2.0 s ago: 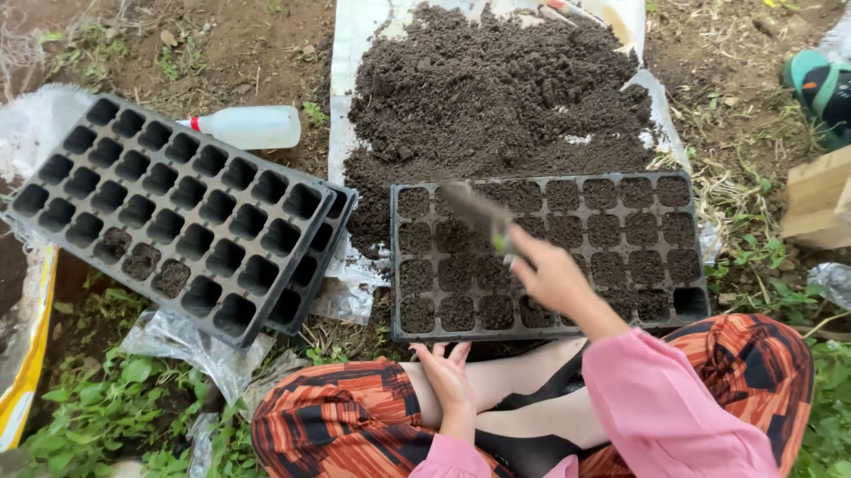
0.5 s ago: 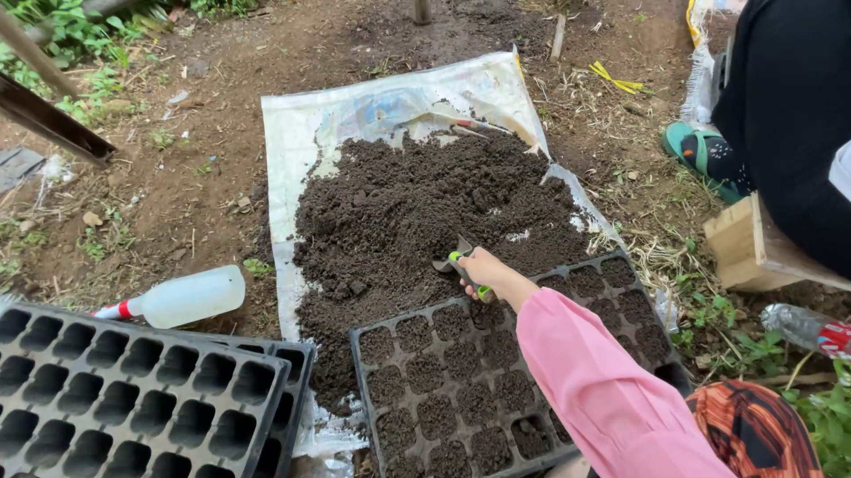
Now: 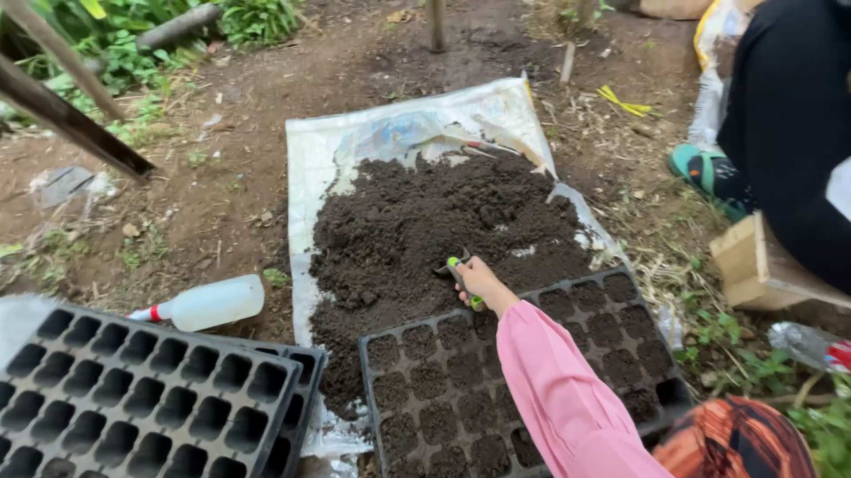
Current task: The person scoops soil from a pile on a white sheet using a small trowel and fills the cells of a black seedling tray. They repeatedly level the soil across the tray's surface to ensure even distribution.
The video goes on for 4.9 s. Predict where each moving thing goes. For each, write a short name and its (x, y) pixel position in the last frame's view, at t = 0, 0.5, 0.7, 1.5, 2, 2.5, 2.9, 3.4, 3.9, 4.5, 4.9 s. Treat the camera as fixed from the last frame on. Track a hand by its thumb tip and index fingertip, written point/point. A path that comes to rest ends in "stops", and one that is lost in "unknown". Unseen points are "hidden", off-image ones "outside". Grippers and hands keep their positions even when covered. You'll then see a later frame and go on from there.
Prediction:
small garden trowel with green and gray handle: (456, 266) (520, 298) (585, 317) (638, 368) (639, 370) (643, 382) (651, 400) (634, 369) (597, 378) (561, 411) (607, 391)
right hand: (460, 264)/(460, 271) (537, 309)/(538, 311) (605, 335)/(604, 342) (661, 388)/(656, 386) (665, 390)/(666, 394) (676, 406)/(674, 409) (691, 427)/(671, 410) (684, 392)/(665, 369) (648, 402)/(620, 381) (615, 425)/(584, 408) (662, 423)/(633, 394)

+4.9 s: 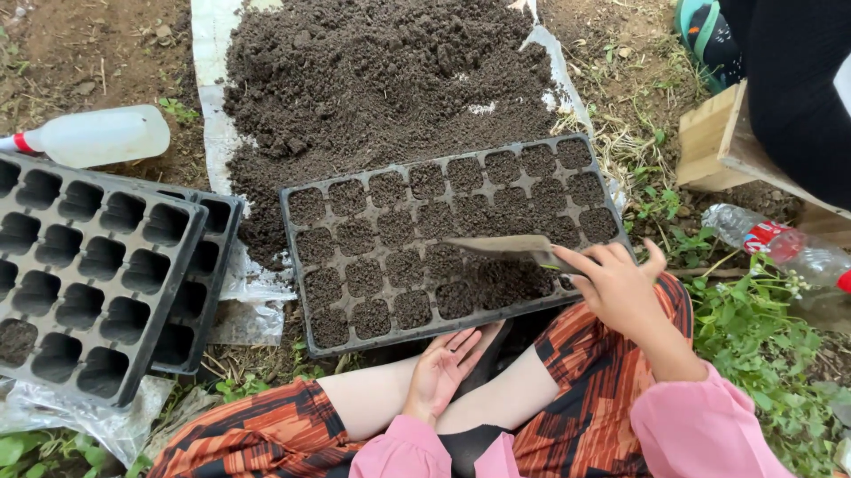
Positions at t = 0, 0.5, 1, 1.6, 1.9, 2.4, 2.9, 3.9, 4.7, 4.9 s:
small garden trowel with green and gray handle: (533, 250) (562, 258) (564, 274) (506, 180) (525, 202) (594, 212) (507, 237) (638, 236) (608, 246) (618, 232)
right hand: (576, 279)/(557, 253) (594, 306)/(587, 270) (584, 317)/(581, 284) (541, 198)/(524, 177) (565, 203)/(536, 189) (631, 221)/(607, 201) (564, 236)/(522, 221) (675, 259)/(657, 234) (658, 263)/(626, 239) (649, 265)/(641, 236)

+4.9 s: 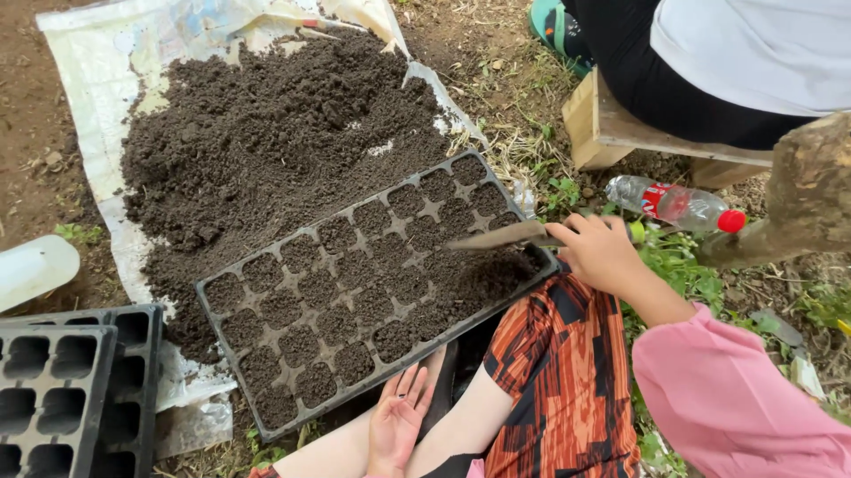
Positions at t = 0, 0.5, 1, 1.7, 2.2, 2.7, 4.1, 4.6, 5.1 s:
small garden trowel with green and gray handle: (527, 232) (431, 352) (498, 294) (528, 272) (535, 281) (556, 245) (552, 257) (533, 277) (402, 285)
right hand: (562, 256)/(547, 230) (462, 376)/(458, 351) (515, 330)/(518, 304) (536, 316)/(547, 290) (549, 322)/(555, 298) (570, 279)/(575, 265) (556, 293)/(569, 283) (521, 309)/(538, 312) (394, 316)/(407, 315)

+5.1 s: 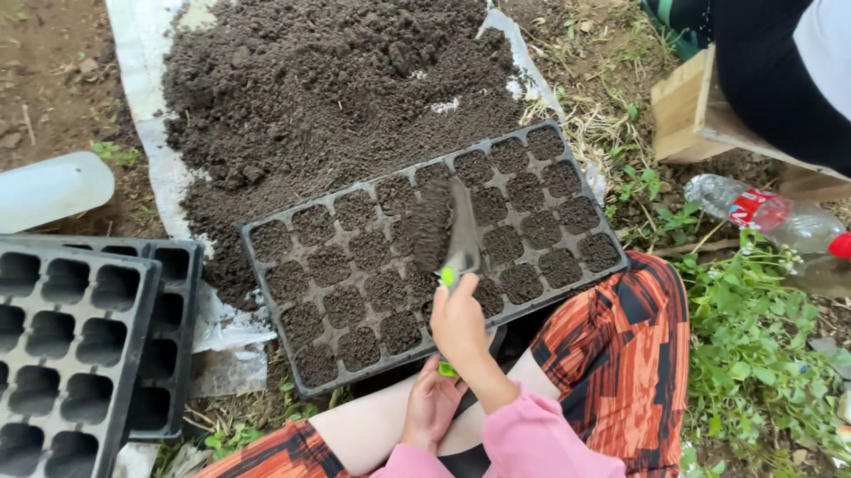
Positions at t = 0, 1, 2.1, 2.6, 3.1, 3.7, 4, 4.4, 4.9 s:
small garden trowel with green and gray handle: (457, 256) (474, 334) (460, 227) (443, 219) (480, 276) (483, 289) (527, 258) (501, 299) (502, 301)
left hand: (450, 378)/(447, 358) (456, 376)/(449, 368) (458, 376)/(456, 351) (458, 376)/(455, 351) (456, 374)/(452, 349) (459, 373)/(455, 348) (459, 373)/(455, 343) (461, 376)/(459, 336) (463, 381)/(458, 355)
right hand: (446, 288)/(458, 289) (508, 326)/(492, 308) (478, 269)/(483, 242) (460, 239)/(476, 226) (501, 288)/(512, 265) (505, 299)/(510, 277) (540, 299)/(559, 286) (518, 331)/(533, 318) (516, 332)/(539, 327)

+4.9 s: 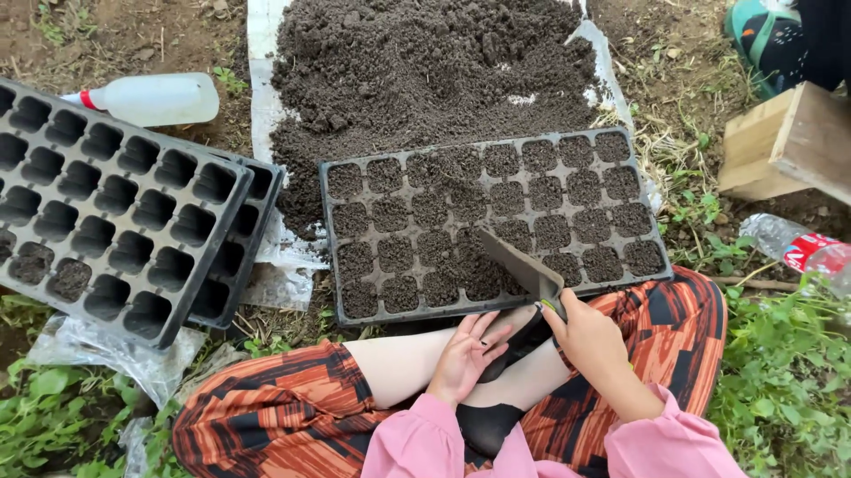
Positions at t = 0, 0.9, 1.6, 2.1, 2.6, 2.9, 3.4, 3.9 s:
small garden trowel with green and gray handle: (537, 280) (497, 267) (530, 293) (487, 286) (504, 279) (498, 223) (532, 249) (542, 255)
left hand: (483, 348)/(483, 323) (478, 341)/(468, 309) (477, 343)/(463, 321) (478, 344)/(460, 327) (475, 344)/(462, 323) (476, 342)/(465, 317) stops
right hand: (544, 311)/(568, 312) (512, 286)/(529, 270) (526, 327)/(541, 327) (497, 311)/(513, 308) (518, 303)/(534, 298) (509, 248)/(521, 250) (531, 274)/(544, 283) (534, 285)/(546, 290)

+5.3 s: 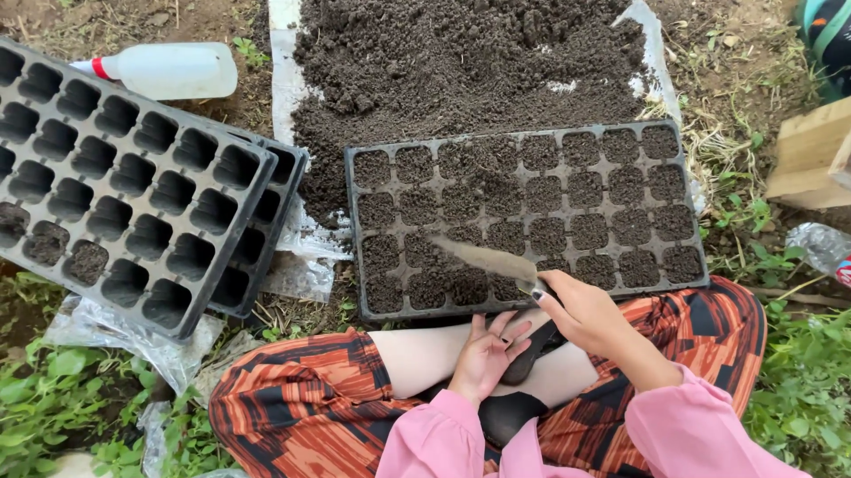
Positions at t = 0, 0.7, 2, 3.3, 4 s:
small garden trowel with green and gray handle: (512, 270) (516, 312) (490, 281) (475, 163) (419, 239)
left hand: (504, 346)/(488, 321) (506, 343)/(501, 324) (501, 345)/(484, 319) (496, 340)/(478, 313) (494, 335)/(475, 307)
right hand: (538, 297)/(539, 280) (564, 307)/(528, 289) (519, 287)/(505, 260) (500, 175)/(491, 170) (451, 244)/(440, 219)

